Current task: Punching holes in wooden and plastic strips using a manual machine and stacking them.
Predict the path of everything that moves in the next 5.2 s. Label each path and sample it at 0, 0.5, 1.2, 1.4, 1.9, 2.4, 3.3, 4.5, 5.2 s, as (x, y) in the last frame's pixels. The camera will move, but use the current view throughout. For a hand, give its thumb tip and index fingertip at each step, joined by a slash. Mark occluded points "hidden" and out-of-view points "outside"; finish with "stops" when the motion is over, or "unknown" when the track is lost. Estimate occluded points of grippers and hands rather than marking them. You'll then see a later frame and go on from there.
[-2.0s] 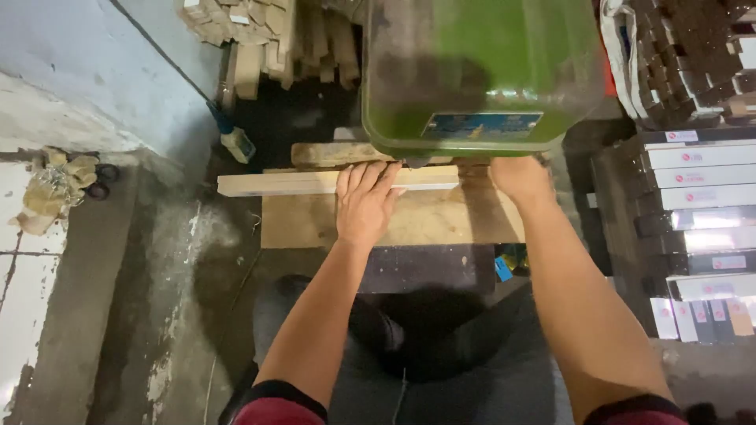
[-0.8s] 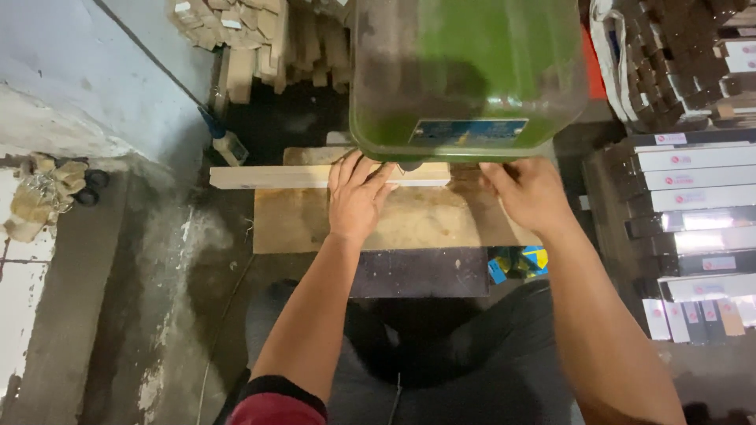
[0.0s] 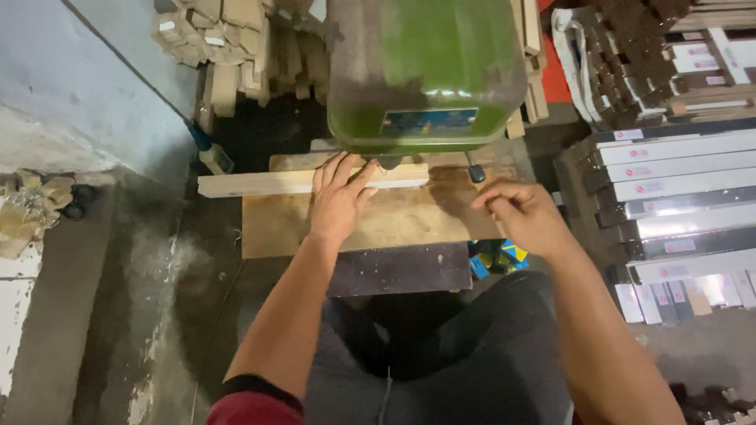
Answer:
light wooden strip bundle: (313, 181) (306, 193) (504, 324) outside outside outside outside outside outside
white labeled strip bundle: (712, 266) (712, 266) (712, 266) (712, 266) (712, 266) (712, 266) (712, 266) (721, 259) (732, 261)
left hand: (375, 188)/(374, 165) (310, 195)/(314, 178) (480, 351)/(502, 342) outside/(649, 419) outside outside outside (654, 272)/(635, 273) (687, 269)/(660, 270)
right hand: (494, 202)/(473, 207) (428, 240)/(416, 228) (528, 403)/(534, 373) outside outside outside outside (708, 267)/(686, 277) (699, 261)/(692, 278)

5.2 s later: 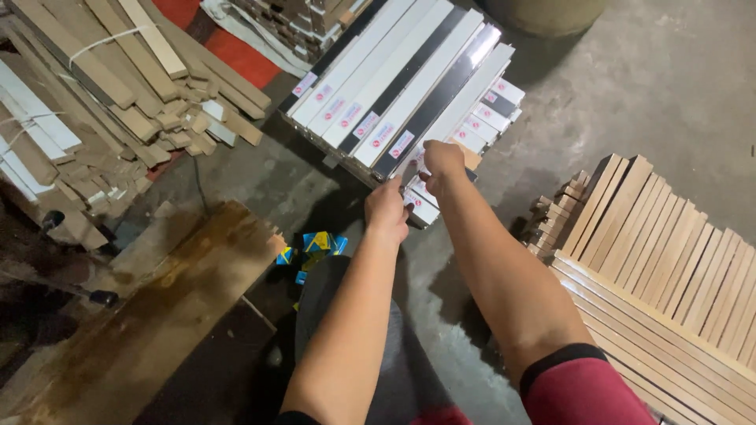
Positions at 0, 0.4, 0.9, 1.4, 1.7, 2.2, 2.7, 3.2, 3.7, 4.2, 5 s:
white labeled strip bundle: (456, 114) (456, 114) (454, 119) (453, 169) (365, 242) (162, 321) (126, 316) (119, 317) (121, 314) (123, 310) (116, 316)
left hand: (402, 170)/(400, 178) (405, 176)/(401, 183) (402, 176)/(402, 179) (371, 226)/(377, 233) (239, 314)/(255, 306) outside outside outside outside outside outside
right hand: (422, 144)/(440, 153) (422, 144)/(443, 152) (429, 152)/(442, 159) (436, 185)/(443, 184) (462, 190)/(493, 172) (251, 237)/(261, 232) (207, 231)/(217, 226) (205, 230)/(209, 228) (213, 226)/(214, 223) (213, 224)/(217, 218) (201, 235)/(211, 224)

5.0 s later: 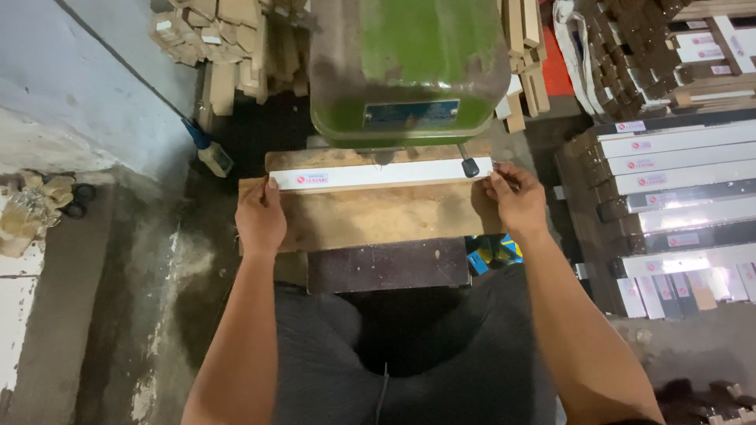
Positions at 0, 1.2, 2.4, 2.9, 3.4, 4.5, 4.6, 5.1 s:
white labeled strip bundle: (380, 175) (381, 174) (383, 177) (383, 176) (383, 176) (382, 175) (384, 176) (410, 179)
drill press feed handle with black knobs: (468, 163) hidden (485, 147) (503, 116) (497, 116) (469, 164) stops
left hand: (271, 181)/(267, 181) (360, 204)/(361, 177) (364, 203)/(367, 175) (361, 207)/(368, 177) (365, 206)/(370, 179) (279, 184)/(271, 191) (280, 183)/(269, 195) (304, 192)/(301, 197)
right hand: (496, 176)/(500, 173) (445, 35)/(437, 34) (492, 166)/(483, 142) (513, 103)/(510, 84) (490, 40)/(493, 42) (492, 176)/(497, 180) (496, 176)/(497, 177) (518, 177)/(519, 178)

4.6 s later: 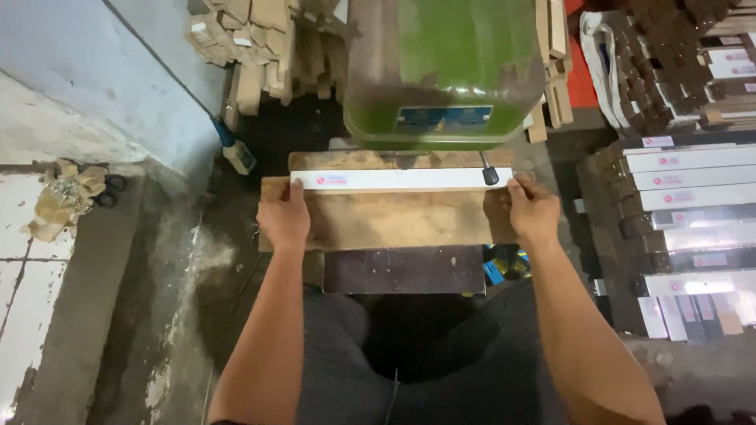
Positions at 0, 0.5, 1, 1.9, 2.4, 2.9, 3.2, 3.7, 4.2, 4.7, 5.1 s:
white labeled strip bundle: (402, 179) (428, 183) (449, 178) (449, 179) (443, 176) (446, 175) stops
drill press feed handle with black knobs: (488, 171) (488, 171) (488, 171) (488, 171) (488, 171) (513, 165) (490, 164) (528, 120) (509, 149) (518, 140) (525, 120)
left hand: (298, 182)/(287, 194) (323, 192)/(319, 196) (342, 183)/(340, 184) (345, 183)/(340, 184) (381, 189)/(380, 173) (381, 201)/(385, 177) stops
right hand: (515, 183)/(515, 185) (538, 185)/(538, 186) (557, 187)/(558, 186) (556, 183)/(562, 182) (538, 166)/(540, 168) (462, 133)/(453, 140) (463, 49)/(456, 47) (531, 107)/(531, 74) (514, 173)/(510, 146) (522, 149)/(515, 133) (541, 64)/(540, 60)

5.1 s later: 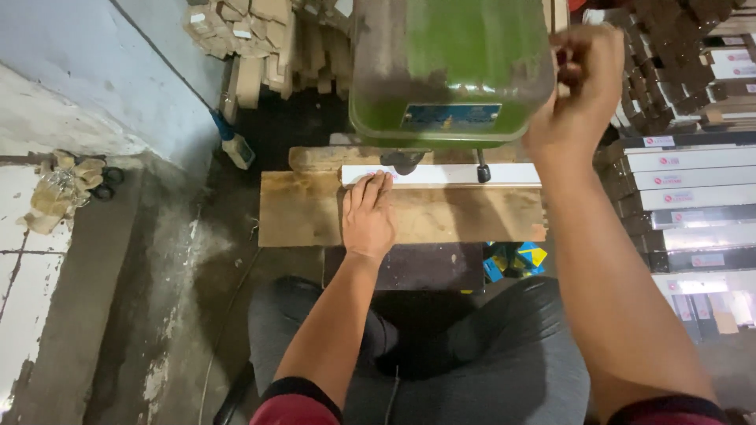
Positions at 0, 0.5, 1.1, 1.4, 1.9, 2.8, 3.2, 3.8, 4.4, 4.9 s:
white labeled strip bundle: (452, 175) (452, 175) (454, 174) (471, 176) (497, 176) (497, 175) (496, 171) (496, 174) stops
drill press feed handle with black knobs: (532, 118) (514, 150) (491, 168) (491, 168) (491, 168) (485, 167) (495, 167) (527, 124) (516, 148) (530, 122)
left hand: (386, 202)/(389, 175) (385, 200)/(390, 176) (345, 181)/(336, 181) (357, 183)/(362, 188) (389, 175)/(389, 178) (387, 179)/(386, 184) (386, 175)/(386, 182) (387, 179)/(391, 187) (388, 175)/(387, 185) (389, 177)/(385, 184)
right hand: (550, 61)/(549, 58) (490, 129)/(480, 147) (559, 179)/(562, 180) (581, 178)/(578, 176) (605, 186)/(590, 190) (491, 179)/(488, 184) (475, 119)/(468, 127) (558, 69)/(542, 35) (522, 166)/(519, 141) (538, 133)/(537, 109)

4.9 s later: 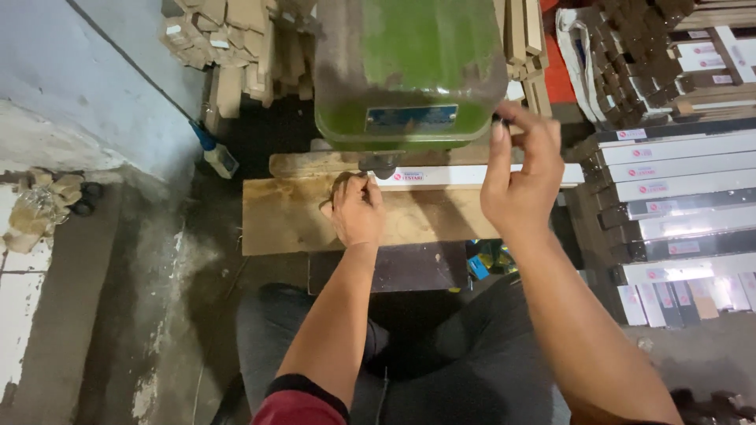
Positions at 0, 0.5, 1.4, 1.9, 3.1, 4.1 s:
white labeled strip bundle: (475, 176) (475, 173) (476, 175) (381, 186) (331, 181) (332, 180)
drill press feed handle with black knobs: (499, 120) (490, 129) (466, 166) (466, 166) (468, 167) (484, 139)
left hand: (370, 180)/(367, 187) (369, 184)/(369, 188) (369, 182)/(371, 189) (264, 197)/(261, 195) (372, 193)/(371, 179) (370, 205)/(371, 179)
right hand: (503, 130)/(501, 108) (485, 44)/(486, 32) (586, 178)/(584, 174) (488, 191)/(494, 183) (477, 165)/(465, 186) (506, 11)/(482, 16)

